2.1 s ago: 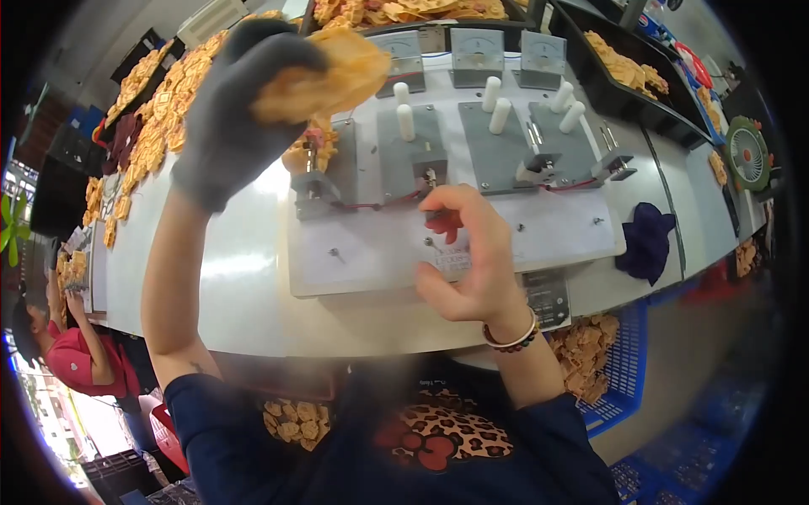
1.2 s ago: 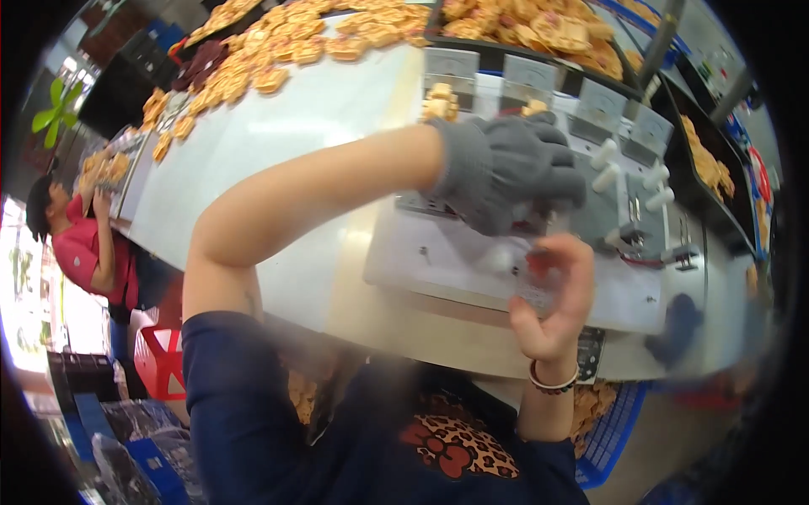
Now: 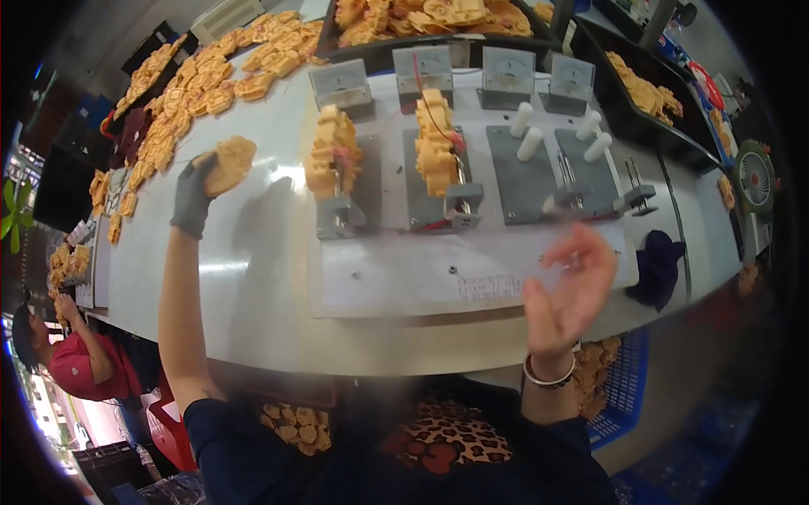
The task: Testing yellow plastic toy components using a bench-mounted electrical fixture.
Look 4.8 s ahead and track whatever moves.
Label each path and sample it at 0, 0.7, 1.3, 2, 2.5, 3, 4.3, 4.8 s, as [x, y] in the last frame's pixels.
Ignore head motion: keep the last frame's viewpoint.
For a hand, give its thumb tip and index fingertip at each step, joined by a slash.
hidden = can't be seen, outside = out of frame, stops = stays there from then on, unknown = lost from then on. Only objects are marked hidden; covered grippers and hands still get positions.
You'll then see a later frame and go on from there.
yellow plastic gearbox: [229, 164] [541, 69] [541, 148] stops
yellow plastic gearbox: hidden hidden hidden [141, 172] [141, 172] [146, 188] [586, 87] [614, 127]
metal spring plunger clamp: [570, 199] [578, 219] [579, 204] stops
metal spring plunger clamp: [638, 198] [638, 198] [638, 198] hidden hidden hidden [644, 215] [648, 217]
left hand: [206, 157]/[213, 148] [534, 54]/[550, 42] [504, 119]/[563, 126] [190, 194]/[161, 201] [169, 189]/[148, 190] [185, 200]/[178, 189] [616, 67]/[597, 63] [631, 157]/[607, 91]
right hand: [525, 282]/[578, 225] [554, 265]/[572, 229] [543, 271]/[579, 217] [582, 263]/[652, 216] [606, 266]/[658, 223] [594, 264]/[639, 220] [614, 246]/[634, 221] [620, 248]/[639, 219]

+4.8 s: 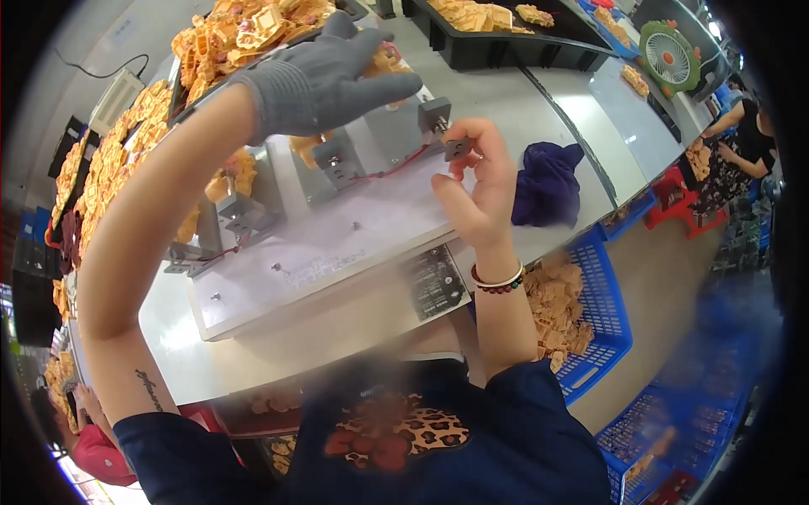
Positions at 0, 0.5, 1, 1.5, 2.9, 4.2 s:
yellow plastic gearbox: [386, 63] [389, 87] stops
metal spring plunger clamp: [445, 130] [430, 119] stops
left hand: [405, 81]/[375, 34] [315, 146]/[360, 79] [224, 319]/[219, 296] [242, 302]/[231, 284] [219, 303]/[212, 292] [233, 289]/[224, 281]
right hand: [443, 177]/[450, 137] [457, 173]/[489, 132] [442, 186]/[452, 176] [459, 184]/[466, 183] [479, 183]/[480, 175] [364, 223]/[369, 207]

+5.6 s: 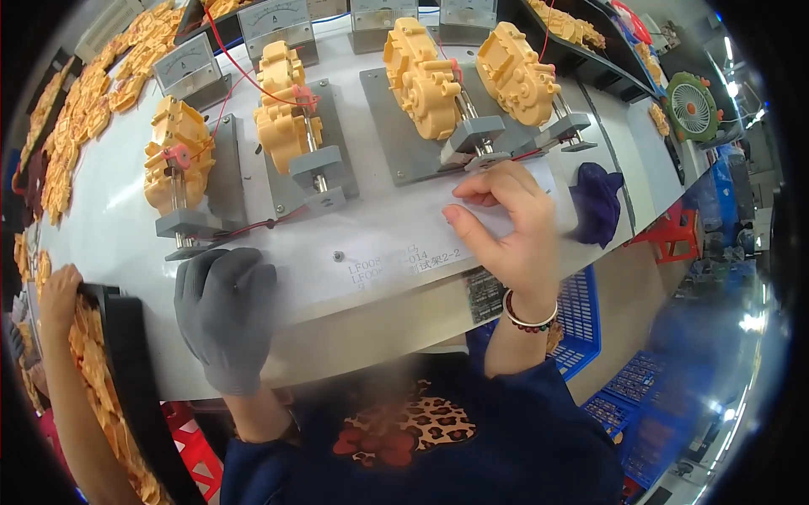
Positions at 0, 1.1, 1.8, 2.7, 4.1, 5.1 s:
dark purple cloth: [597, 203] [597, 203] [597, 203] [597, 203] [597, 203] [564, 180]
left hand: [261, 272]/[248, 258] [283, 266]/[267, 257] [287, 267]/[270, 256] [257, 257]/[249, 273] [336, 244]/[329, 255] [344, 253]/[326, 240]
right hand: [454, 211]/[468, 197] [475, 198]/[482, 187] [475, 202]/[484, 189] [463, 218]/[470, 208] [531, 189]/[539, 188] [565, 177]/[563, 193]

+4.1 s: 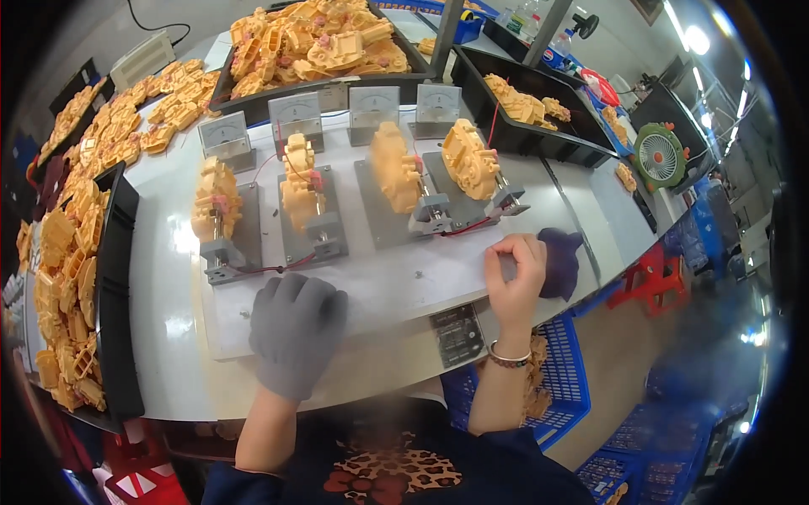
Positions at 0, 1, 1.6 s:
dark purple cloth: [559, 263] [529, 247] [532, 218]
right hand: [490, 253]/[497, 251] [527, 243]/[528, 258] [531, 219]/[530, 231]

